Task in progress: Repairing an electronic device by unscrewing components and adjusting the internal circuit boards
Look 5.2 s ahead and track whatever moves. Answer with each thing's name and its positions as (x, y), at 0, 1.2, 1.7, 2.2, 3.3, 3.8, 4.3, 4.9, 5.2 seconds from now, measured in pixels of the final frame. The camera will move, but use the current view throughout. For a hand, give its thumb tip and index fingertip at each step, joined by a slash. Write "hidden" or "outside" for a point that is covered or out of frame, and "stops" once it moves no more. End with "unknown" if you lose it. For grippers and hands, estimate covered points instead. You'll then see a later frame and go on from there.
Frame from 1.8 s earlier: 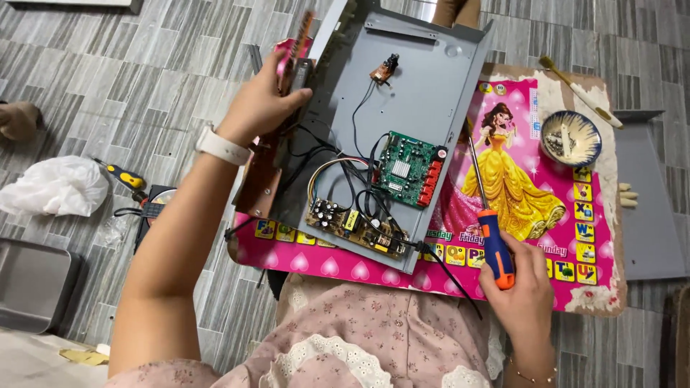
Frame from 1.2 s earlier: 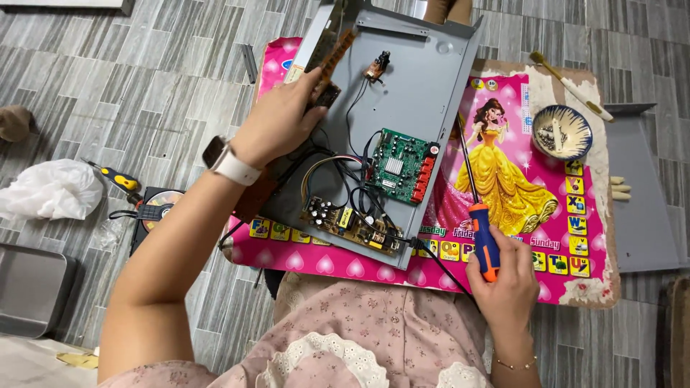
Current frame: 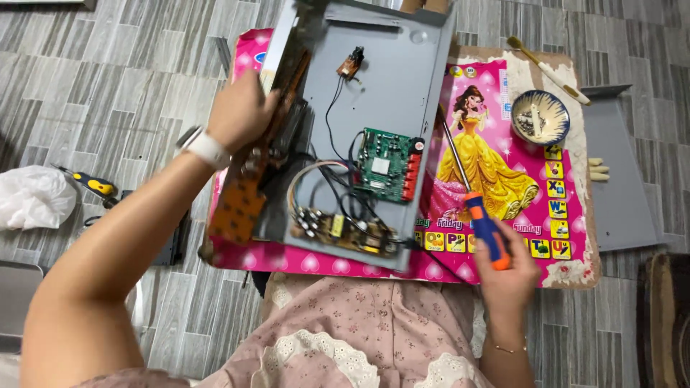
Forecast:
open gray metal DVD player chassis: (350, 124) (304, 114) (314, 111) (329, 106) hidden hidden (318, 119) (311, 130) (307, 140)
blue and orange screwdriver: (474, 203) (515, 202) (490, 240) (500, 235) (490, 204) (462, 169) (461, 165) (452, 148) (439, 165)
green circuit board with red jacks: (388, 165) (289, 180) (290, 182) (290, 184) hidden hidden (302, 185) (301, 194) (294, 201)
long brown and green circuit board: (267, 145) (249, 89) (262, 116) (281, 159) hidden hidden (279, 135) (282, 147) (283, 151)
left hand: (274, 92)/(256, 94) (245, 33)/(241, 17) unknown
right hand: (479, 245)/(497, 222) (555, 250)/(545, 222) (556, 254)/(535, 229) (587, 258)/(566, 228) (570, 226)/(564, 204) (533, 156)/(507, 160) (532, 153)/(506, 152) (513, 113)/(501, 120) (492, 140)/(486, 145)

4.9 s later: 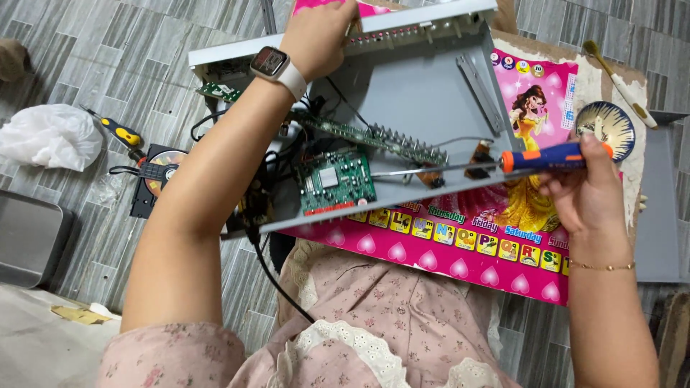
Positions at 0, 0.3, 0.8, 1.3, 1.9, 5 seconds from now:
blue and orange screwdriver: (510, 162) (486, 172) (499, 155) (499, 162) (509, 179) (580, 150)
green circuit board with red jacks: (336, 180) (332, 188) (333, 185) (333, 182) (351, 153) (351, 176)
long brown and green circuit board: (323, 127) (327, 133) (322, 122) (319, 117) (271, 88) (314, 88)
left hand: (338, 32)/(349, 17) (343, 55)/(362, 19) (307, 147)/(298, 149) (316, 146)/(309, 145) (345, 123)/(331, 116) (343, 60)/(316, 0)
right hand: (591, 137)/(573, 141) (555, 160)/(545, 163) (566, 145)/(569, 143) (582, 152)/(579, 148) (601, 173)/(594, 162) outside/(689, 116)

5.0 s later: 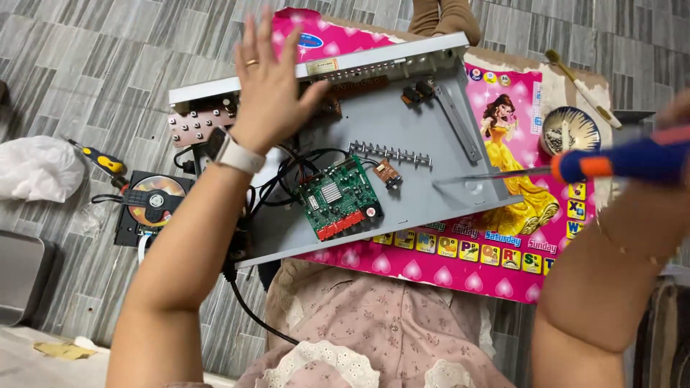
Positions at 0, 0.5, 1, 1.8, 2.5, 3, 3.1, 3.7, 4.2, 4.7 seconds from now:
open gray metal DVD player chassis: (345, 145) (342, 146) (352, 137) (405, 168) (440, 226) stops
blue and orange screwdriver: (571, 167) (539, 119) (536, 213) (558, 335) (565, 354) (518, 276) (508, 259) (507, 284) stops
green circuit board with red jacks: (340, 197) (341, 198) (360, 177) (426, 181) (453, 223) (435, 223) (429, 217) (440, 212) (438, 212) (432, 208)
long brown and green circuit board: (296, 110) (294, 111) (292, 107) (319, 171) (353, 254) stops
white and yellow toothbrush: (582, 88) (582, 88) (582, 88) (582, 88) (582, 88) (582, 88) (582, 88) (615, 90) (624, 104) (585, 255)
left hand: (325, 80)/(292, 20) (298, 78)/(282, 68) (282, 69)/(260, 71) (301, 140)/(275, 134) (406, 195)/(396, 180) (431, 204)/(411, 183) (428, 199)/(415, 184) (422, 193)/(435, 187) (409, 193)/(437, 190) (414, 190)/(432, 176)
right hand: outside/(681, 127) (496, 132)/(510, 127) (491, 189)/(503, 181) (527, 300)/(505, 251) (552, 296)/(531, 274) (494, 227)/(497, 217) (500, 215)/(491, 204) (630, 119)/(633, 104) (650, 136)/(657, 130) (597, 291)/(587, 264)

